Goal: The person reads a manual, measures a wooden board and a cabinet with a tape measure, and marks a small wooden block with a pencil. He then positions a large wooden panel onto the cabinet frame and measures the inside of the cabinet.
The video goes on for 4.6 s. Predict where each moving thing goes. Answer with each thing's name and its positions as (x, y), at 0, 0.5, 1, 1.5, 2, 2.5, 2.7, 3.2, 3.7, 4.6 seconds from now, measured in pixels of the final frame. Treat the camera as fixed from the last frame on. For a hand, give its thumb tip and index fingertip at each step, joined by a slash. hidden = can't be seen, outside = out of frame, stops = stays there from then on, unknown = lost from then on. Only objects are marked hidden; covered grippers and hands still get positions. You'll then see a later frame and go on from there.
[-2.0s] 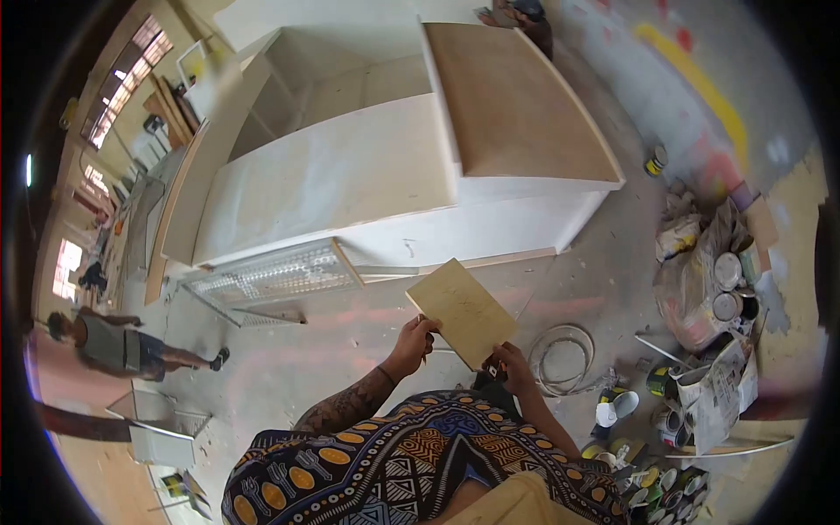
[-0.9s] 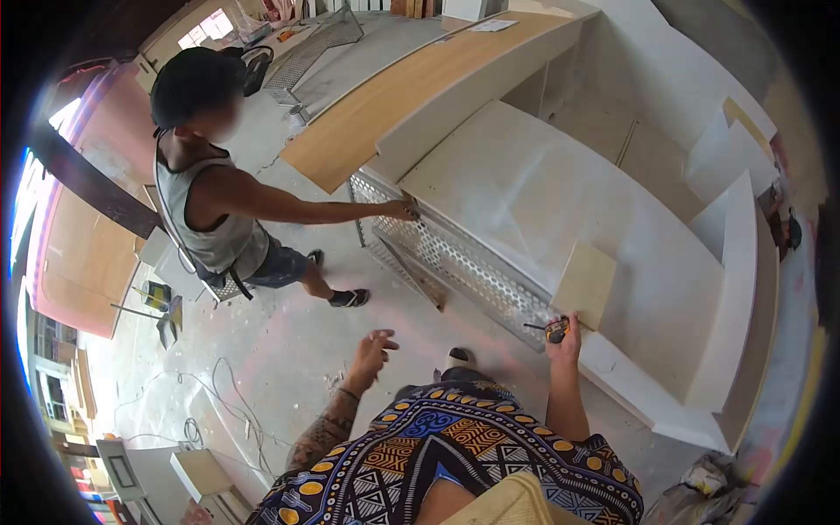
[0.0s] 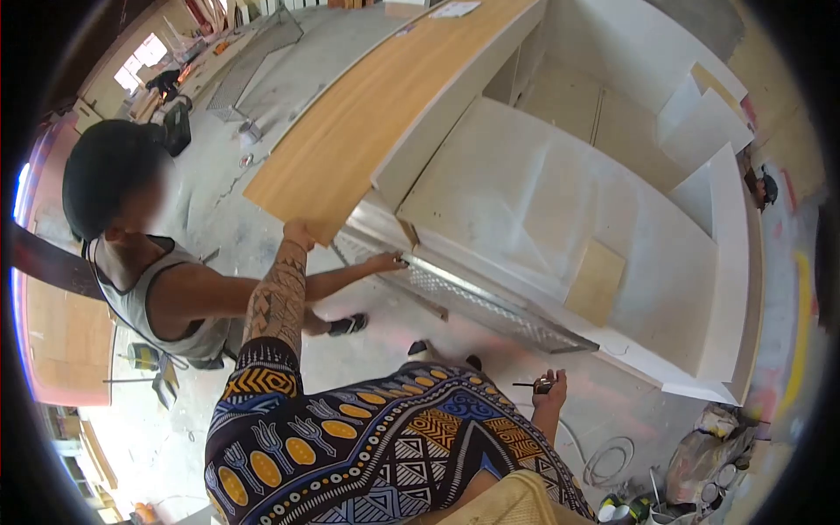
large wood-grain panel: (374, 102) (355, 95) (334, 59) (380, 93) (415, 126) (428, 158) (441, 158) (514, 265) (656, 356) (746, 350)
orange and black tape measure: (543, 385) (559, 387) (473, 405) (481, 433) hidden hidden hidden hidden hidden hidden
yellow pencil: hidden hidden (260, 116) (424, 131) (525, 218) (553, 347) hidden hidden hidden hidden
left hand: (313, 235)/(312, 226) (263, 174)/(265, 166) (249, 96)/(262, 86) (398, 96)/(407, 82) (513, 162)/(528, 158) (570, 274)/(583, 282) (358, 379)/(430, 382) (342, 201)/(366, 214) (590, 302)/(607, 284) (781, 278)/(781, 278)
right hand: (564, 369)/(557, 371) (577, 370)/(575, 371) (494, 393)/(492, 394) (500, 420)/(499, 418) (386, 314)/(404, 306) (403, 265)/(414, 282) (485, 287)/(486, 266) (623, 398)/(610, 373) (671, 486)/(675, 466) (729, 448)/(731, 436)

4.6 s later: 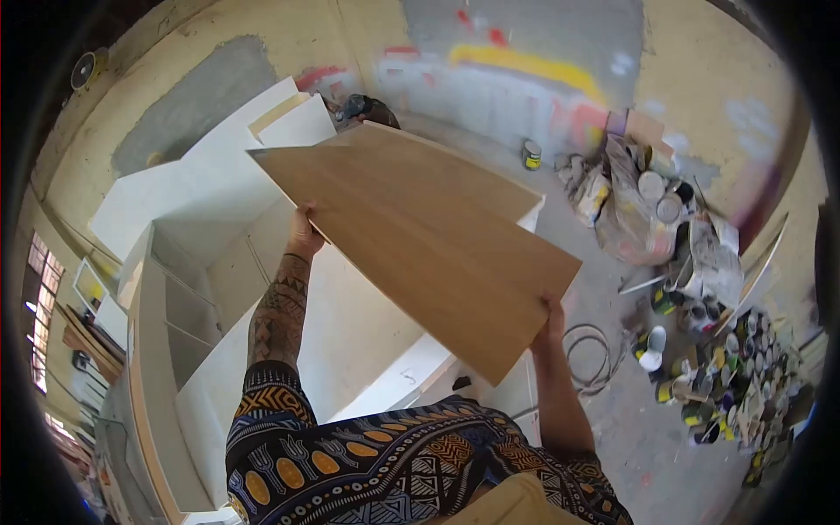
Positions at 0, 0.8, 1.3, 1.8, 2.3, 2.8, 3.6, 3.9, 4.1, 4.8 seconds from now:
large wood-grain panel: (420, 243) (411, 198) (415, 190) (412, 182) (423, 199) (428, 199) (442, 211) (443, 220) (437, 223) (436, 225)
orange and black tape measure: hidden (500, 254) (515, 263) (512, 259) (511, 256) (502, 278) (549, 439) (521, 452) (508, 467) (478, 466)
left hand: (314, 195)/(323, 189) (337, 195)/(335, 202) (382, 179)/(383, 181) (447, 264)/(442, 257) (448, 278)/(438, 269) (447, 288)/(440, 280) (433, 280)/(425, 270) stops
right hand: (546, 290)/(534, 278) (491, 222)/(488, 236) (493, 243)/(503, 258) (492, 237)/(499, 250) (492, 234)/(500, 246) (495, 247)/(499, 258) (551, 420)/(549, 426) (525, 434)/(519, 439) (513, 448)/(508, 453) (479, 449)/(476, 453)

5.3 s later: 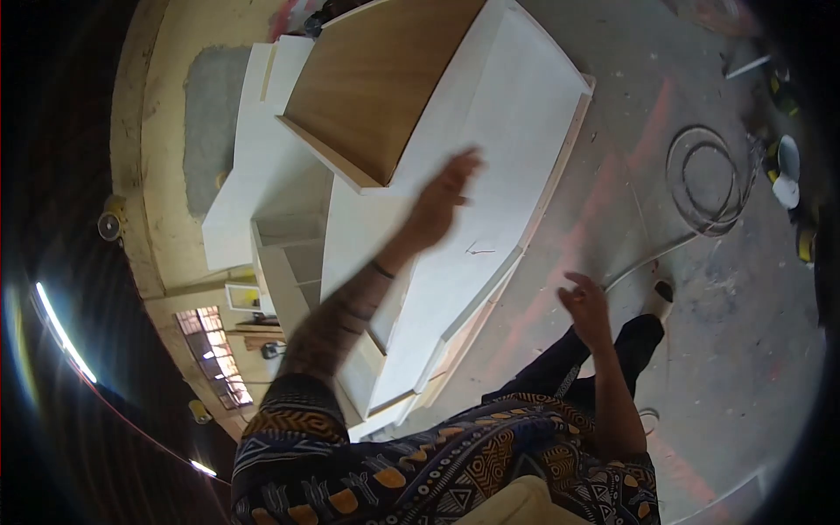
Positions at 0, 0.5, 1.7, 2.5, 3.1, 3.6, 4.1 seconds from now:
large wood-grain panel: (374, 85) (374, 85) (360, 58) (390, 13) (430, 38) (431, 46) (429, 48)
orange and black tape measure: hidden hidden hidden hidden (609, 146) (601, 180) (603, 182)
yellow pencil: hidden hidden (719, 250) (719, 73) (636, 137) (628, 173) (629, 174)
left hand: (463, 177)/(475, 159) (374, 120)/(370, 114) (426, 50)/(402, 47) outside outside outside outside
right hand: (561, 296)/(568, 284) (612, 276)/(606, 288) (694, 248)/(679, 263) (703, 70)/(697, 89) (622, 130)/(606, 137) (617, 166)/(603, 165) (615, 166)/(604, 164)

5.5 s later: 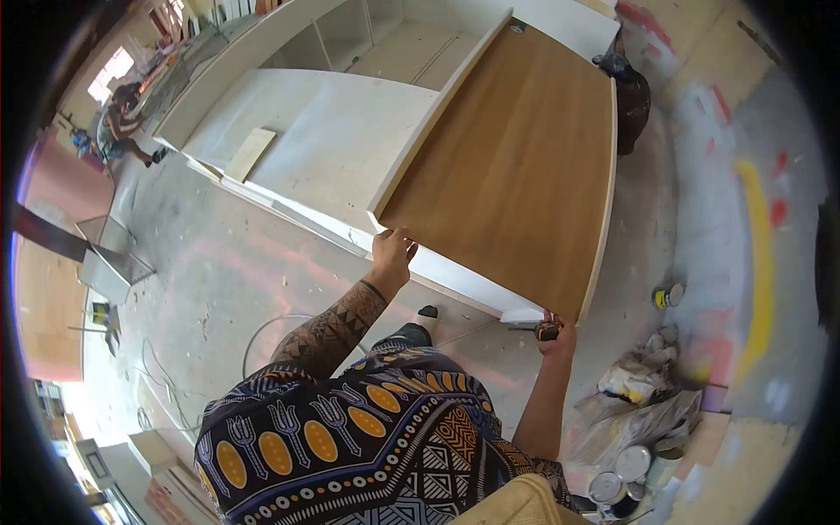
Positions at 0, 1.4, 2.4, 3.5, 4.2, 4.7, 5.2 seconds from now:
large wood-grain panel: (512, 164) (493, 165) (516, 146) (546, 149) (532, 143) (545, 169) (542, 185)
left hand: (409, 225)/(407, 226) (403, 216)/(408, 235) (395, 221)/(398, 236) (400, 205)/(401, 217) (402, 225)/(402, 235) (402, 223)/(403, 228) (399, 219)/(397, 226)
right hand: (563, 311)/(558, 309) (559, 310)/(552, 315) (561, 312)/(554, 314) (562, 310)/(555, 312) (557, 311)/(551, 315) (556, 307)/(547, 311) (550, 310)/(542, 315)

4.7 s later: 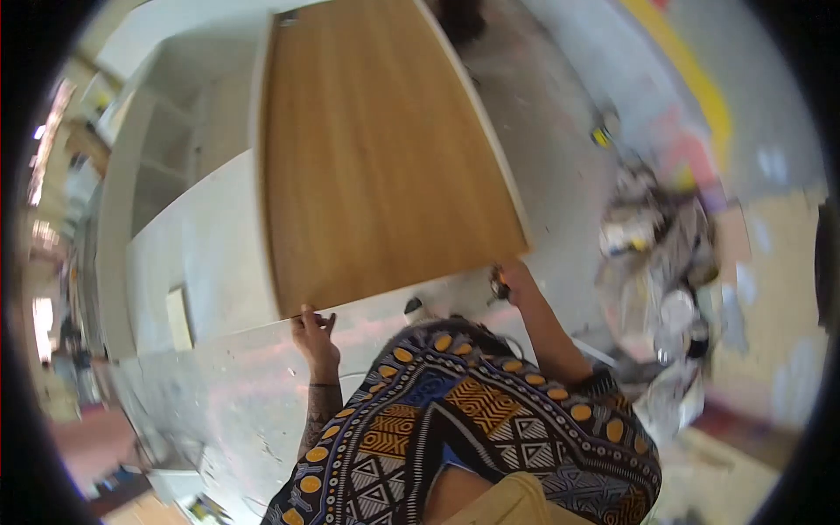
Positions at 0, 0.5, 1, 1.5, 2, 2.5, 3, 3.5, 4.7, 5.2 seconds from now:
small pale wooden block: (178, 318) (178, 318) (178, 318) (178, 318) (178, 318) (178, 318) (178, 318) (178, 318) (180, 318) (133, 291)
orange and black tape measure: (500, 286) (497, 290) (499, 289) (505, 284) (508, 282) (464, 375) (416, 431) (380, 439) hidden hidden
yellow pencil: hidden hidden hidden hidden hidden (448, 343) (383, 416) (345, 417) hidden hidden
left hand: (305, 307)/(310, 308) (300, 306)/(304, 311) (308, 307)/(315, 315) (306, 307)/(319, 313) (291, 313)/(304, 316) (416, 394)/(416, 384) (410, 454)/(403, 438) (373, 452)/(364, 435) (182, 337)/(192, 337) (145, 324)/(149, 314)
right hand: (495, 252)/(491, 262) (491, 259)/(487, 269) (490, 261)/(488, 265) (495, 254)/(493, 263) (493, 259)/(493, 264) (440, 354)/(438, 360) (383, 424)/(391, 423) (348, 430)/(356, 430) (427, 400)/(430, 403) (485, 420)/(483, 423)

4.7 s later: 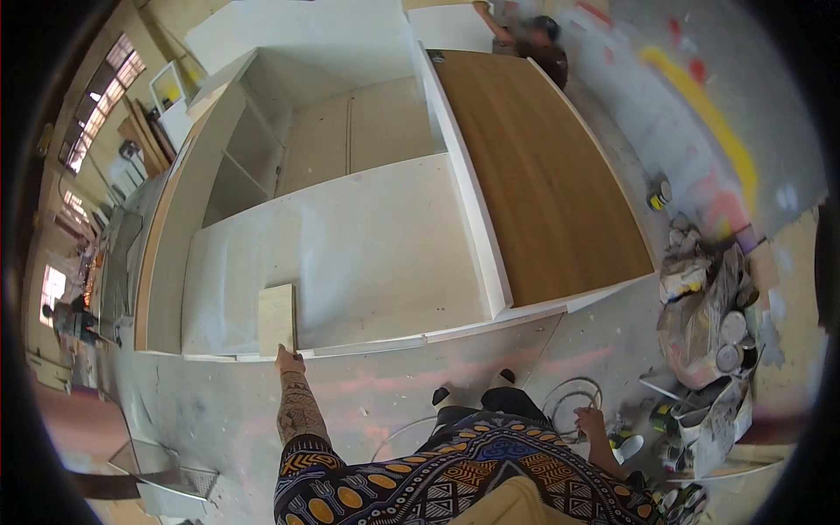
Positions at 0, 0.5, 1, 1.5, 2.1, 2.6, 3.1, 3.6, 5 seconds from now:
small pale wooden block: (277, 319) (274, 246) (625, 192) (710, 225) (702, 181) (659, 127) (620, 91) (589, 58) (449, 22)
orange and black tape measure: hidden hidden (686, 339) (712, 245) (692, 188) (677, 156) (646, 108) hidden hidden
yellow pencil: hidden hidden (697, 314) (714, 226) (696, 178) (645, 122) (599, 68) (527, 41) (446, 51)
left hand: (275, 341)/(286, 345) (279, 294)/(289, 284) (623, 224)/(613, 204) (712, 241)/(706, 237) (703, 193)/(698, 194) (654, 133)/(651, 138) (605, 74)/(605, 78) (538, 45)/(534, 50) (466, 47)/(467, 51)
right hand: (574, 410)/(573, 415) (609, 432)/(606, 436) (694, 314)/(679, 318) (712, 225)/(702, 229) (702, 183)/(694, 181) (666, 142)/(665, 150) (640, 97)/(636, 103) (598, 59)/(601, 59) (458, 14)/(462, 14)

